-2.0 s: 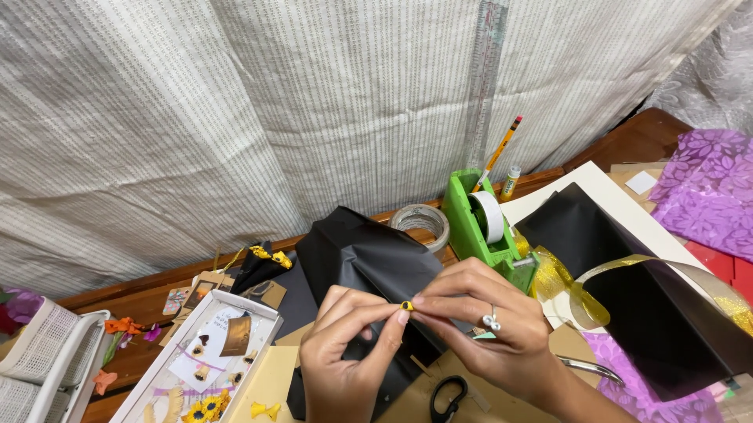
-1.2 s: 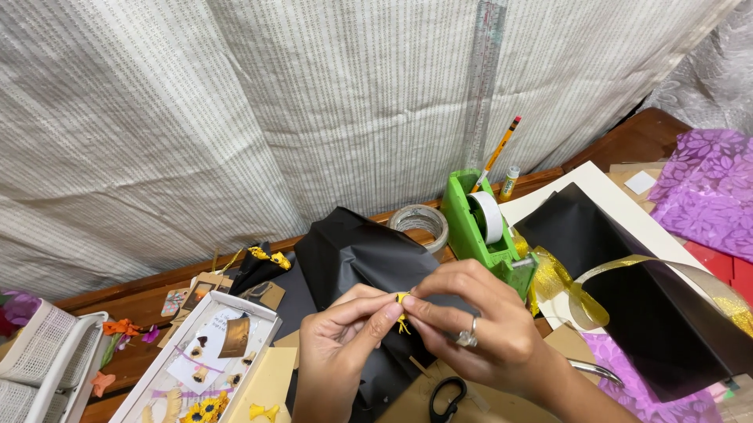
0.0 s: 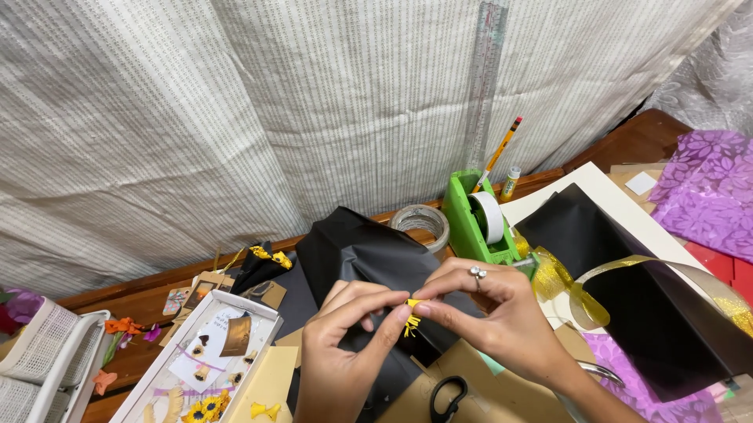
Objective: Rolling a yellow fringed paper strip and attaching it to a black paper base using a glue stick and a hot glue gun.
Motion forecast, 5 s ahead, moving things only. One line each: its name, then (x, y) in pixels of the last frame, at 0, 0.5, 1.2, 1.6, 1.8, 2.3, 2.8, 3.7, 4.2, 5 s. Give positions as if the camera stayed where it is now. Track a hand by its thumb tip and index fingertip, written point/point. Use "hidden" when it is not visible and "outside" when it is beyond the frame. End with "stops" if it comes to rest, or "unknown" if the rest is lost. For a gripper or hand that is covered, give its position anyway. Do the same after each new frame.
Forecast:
yellow fringed paper flower: (412, 314) (414, 322) (408, 311) (404, 310) (394, 301) (402, 306) (394, 298) (382, 284) (377, 281) (381, 293)
glue stick: (511, 182) (511, 182) (511, 182) (511, 182) (511, 182) (511, 182) (511, 182) (524, 173) (509, 265) (428, 315)
left hand: (406, 308)/(410, 297) (407, 324)/(407, 311) (402, 324)/(397, 317) (399, 323)/(373, 314) (393, 312)/(359, 327) (404, 320)/(365, 306) (391, 308)/(357, 302) (380, 295)/(340, 291) (374, 293)/(333, 294) (388, 306)/(345, 316)
right hand: (418, 311)/(411, 300) (424, 335)/(413, 304) (405, 328)/(405, 300) (407, 328)/(411, 287) (401, 333)/(410, 305) (415, 320)/(411, 317) (512, 206)/(504, 212) (519, 173)/(530, 174) (506, 284)/(500, 249) (434, 328)/(461, 301)

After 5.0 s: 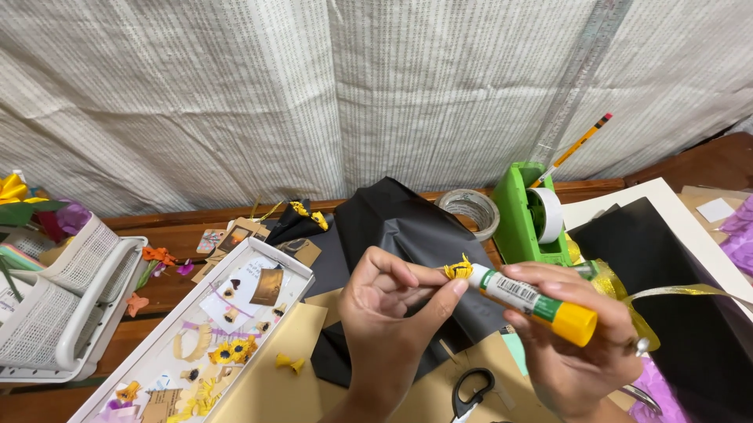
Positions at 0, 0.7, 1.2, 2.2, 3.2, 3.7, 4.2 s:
yellow fringed paper flower: (458, 270) (447, 254) (453, 256) (393, 222) (392, 216) (443, 238) (455, 263)
glue stick: (529, 302) (542, 289) (507, 269) (565, 327) (515, 364) (525, 382) (525, 382)
left hand: (463, 285)/(415, 287) (443, 265)/(399, 270) (452, 265)/(409, 269) (387, 227)/(355, 233) (386, 222)/(355, 225) (437, 249)/(396, 245) (451, 276)/(409, 278)
right hand: (509, 316)/(550, 293) (514, 303)/(561, 282) (486, 285)/(523, 262) (586, 320)/(566, 315) (520, 388)/(516, 343) (480, 277)/(456, 261) (469, 265)/(462, 261)

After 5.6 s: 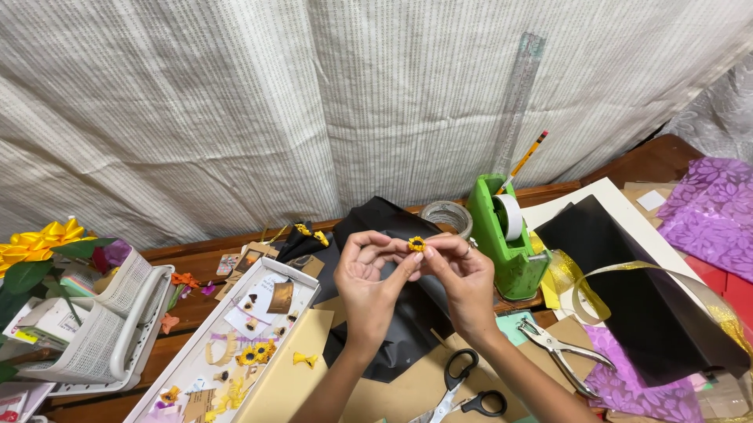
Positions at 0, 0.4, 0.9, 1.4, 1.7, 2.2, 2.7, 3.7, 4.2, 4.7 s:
yellow fringed paper flower: (416, 244) (406, 240) (444, 247) (481, 253) (481, 267) (472, 276) (435, 217) (473, 245) (463, 236) (472, 272)
creased black paper sheet: (400, 288) (400, 288) (400, 288) (401, 276) (404, 274) (412, 285) (395, 255) (442, 258) stops
black paper cone with white filling: (362, 348) (362, 348) (362, 348) (362, 348) (362, 348) (362, 348) (362, 348) (331, 360) (381, 301) (433, 276)
left hand: (419, 256)/(390, 246) (408, 250)/(374, 237) (431, 267)/(426, 238) (448, 333)/(447, 288) (447, 315)/(429, 273) (381, 306)/(371, 309) (446, 377)/(430, 385) (306, 362)/(345, 359) (392, 322)/(393, 293) (455, 292)/(444, 281)
right hand: (427, 252)/(423, 248) (430, 259)/(412, 250) (437, 257)/(434, 249) (474, 259)/(476, 256) (474, 275)/(475, 271) (465, 284)/(471, 284) (429, 224)/(434, 223) (466, 252)/(475, 252) (457, 247)/(459, 237) (479, 285)/(476, 274)

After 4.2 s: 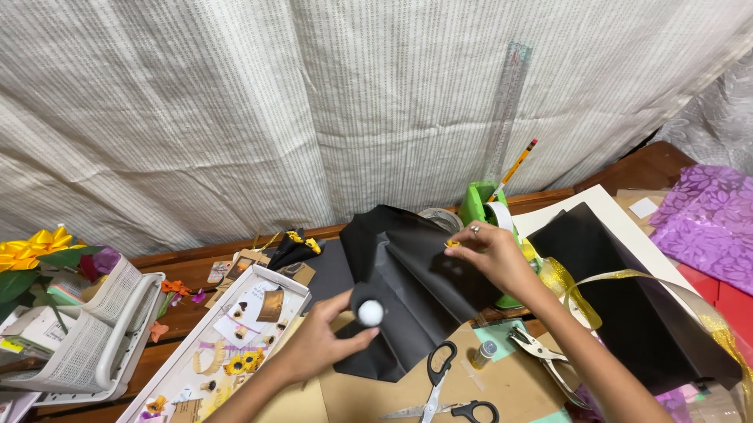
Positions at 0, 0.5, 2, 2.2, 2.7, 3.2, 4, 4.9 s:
yellow fringed paper flower: (453, 244) (455, 283) (431, 282) (440, 286) (436, 314) (433, 312) (424, 311) (423, 311)
black paper cone with white filling: (369, 310) (420, 285) (393, 291) (380, 287) (391, 303) (386, 321) (370, 332) (380, 347)
left hand: (378, 332)/(381, 302) (440, 302)/(429, 291) (432, 298)/(415, 294) (419, 299)/(429, 286) (429, 323)/(432, 323) (431, 321)/(432, 313) (418, 312)/(418, 310) (416, 315)/(417, 309)
right hand: (447, 255)/(450, 245) (462, 296)/(459, 284) (436, 298)/(440, 290) (446, 293)/(451, 290) (446, 318)/(442, 315) (444, 316)/(442, 312) (436, 318)/(434, 309) (429, 318)/(427, 302)

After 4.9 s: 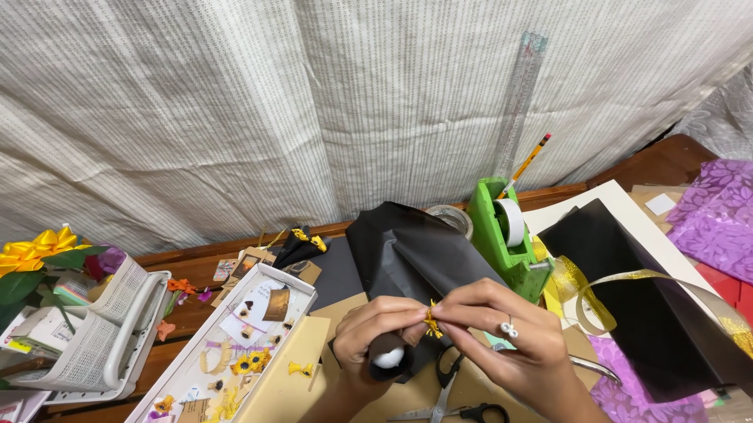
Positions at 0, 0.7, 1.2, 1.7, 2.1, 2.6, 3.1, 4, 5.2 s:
black paper cone with white filling: (387, 355) (394, 350) (386, 344) (372, 328) (375, 329) (380, 339) (380, 341) (384, 349) (370, 340)
right hand: (438, 327)/(436, 311) (460, 323)/(422, 325) (435, 339)/(426, 311) (456, 342)/(442, 330) (456, 329)/(445, 320) (451, 331)/(452, 317) (456, 325)/(456, 311) (446, 340)/(443, 315) (463, 331)/(460, 313)

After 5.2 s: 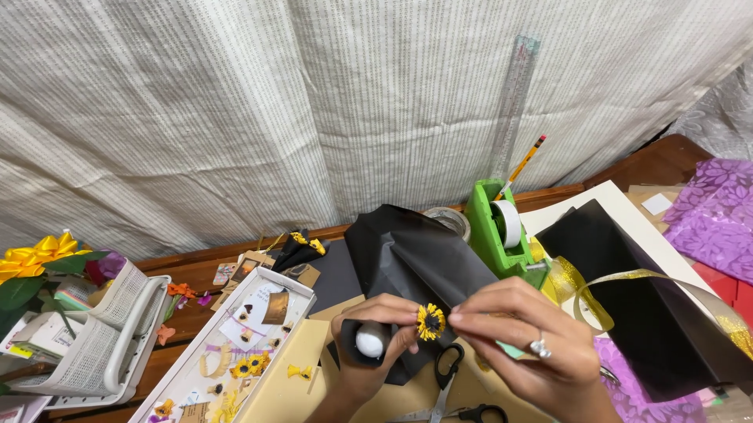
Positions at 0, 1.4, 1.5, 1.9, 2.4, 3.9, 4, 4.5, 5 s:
right hand: (457, 333)/(453, 315) (458, 345)/(427, 338) (459, 347)/(431, 340) (471, 336)/(436, 328) (464, 335)/(424, 328) (448, 333)/(445, 314) (453, 331)/(445, 308) (441, 333)/(443, 324) (444, 338)/(445, 323)

